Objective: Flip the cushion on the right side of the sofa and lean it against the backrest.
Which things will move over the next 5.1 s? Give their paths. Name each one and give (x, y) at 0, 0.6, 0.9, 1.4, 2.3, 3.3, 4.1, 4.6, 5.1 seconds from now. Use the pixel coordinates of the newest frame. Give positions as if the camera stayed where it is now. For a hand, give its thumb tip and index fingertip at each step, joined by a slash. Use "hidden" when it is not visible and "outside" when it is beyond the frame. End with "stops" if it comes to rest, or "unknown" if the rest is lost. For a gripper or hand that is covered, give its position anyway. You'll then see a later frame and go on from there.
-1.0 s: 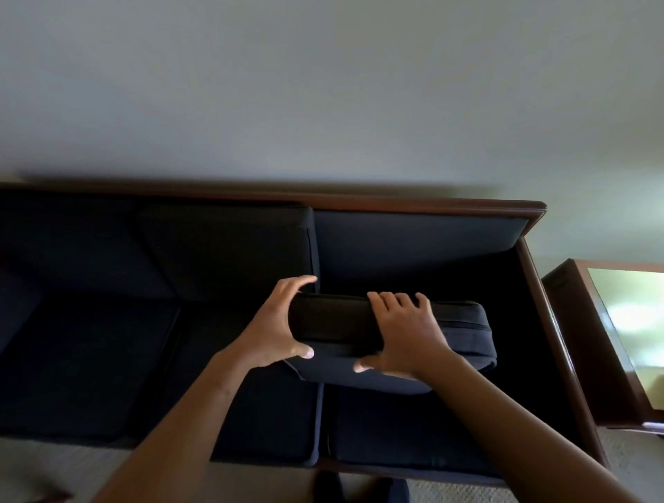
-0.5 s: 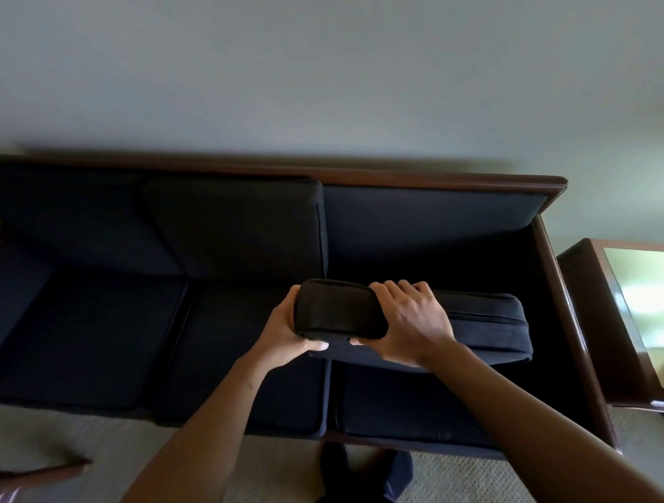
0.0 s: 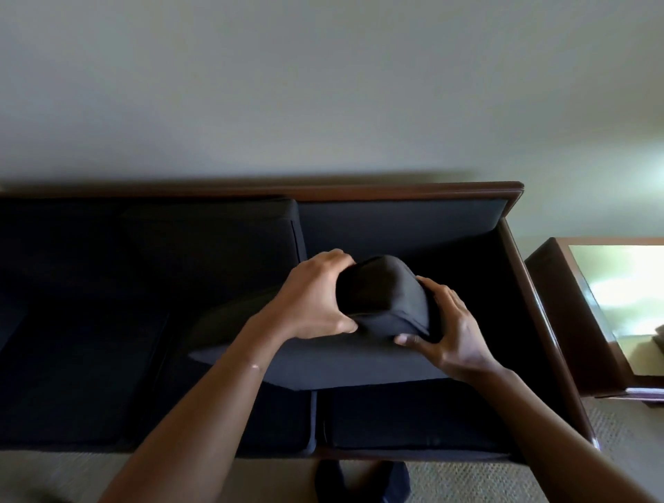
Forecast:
dark sofa back cushion: (337, 337) (330, 352) (328, 341) (330, 323) (424, 241) (418, 239) (389, 243) stops
dark sofa back cushion: (218, 249) (218, 249) (218, 249) (218, 249) (218, 249) (218, 249) (218, 249) (222, 244) (231, 245)
left hand: (357, 324)/(354, 281) (331, 344)/(327, 320) (268, 303)/(255, 292) (248, 278)/(242, 265) (351, 204)/(338, 197) (354, 205)/(347, 205) (178, 239)/(169, 214) (164, 245)/(162, 200) (177, 243)/(174, 204)
right hand: (397, 335)/(418, 280) (408, 347)/(429, 329) (409, 323)/(423, 317) (423, 299)/(424, 293) (524, 200)/(517, 196) (472, 207)/(476, 205) (247, 230)/(266, 204) (244, 243)/(258, 198) (258, 239)/(271, 206)

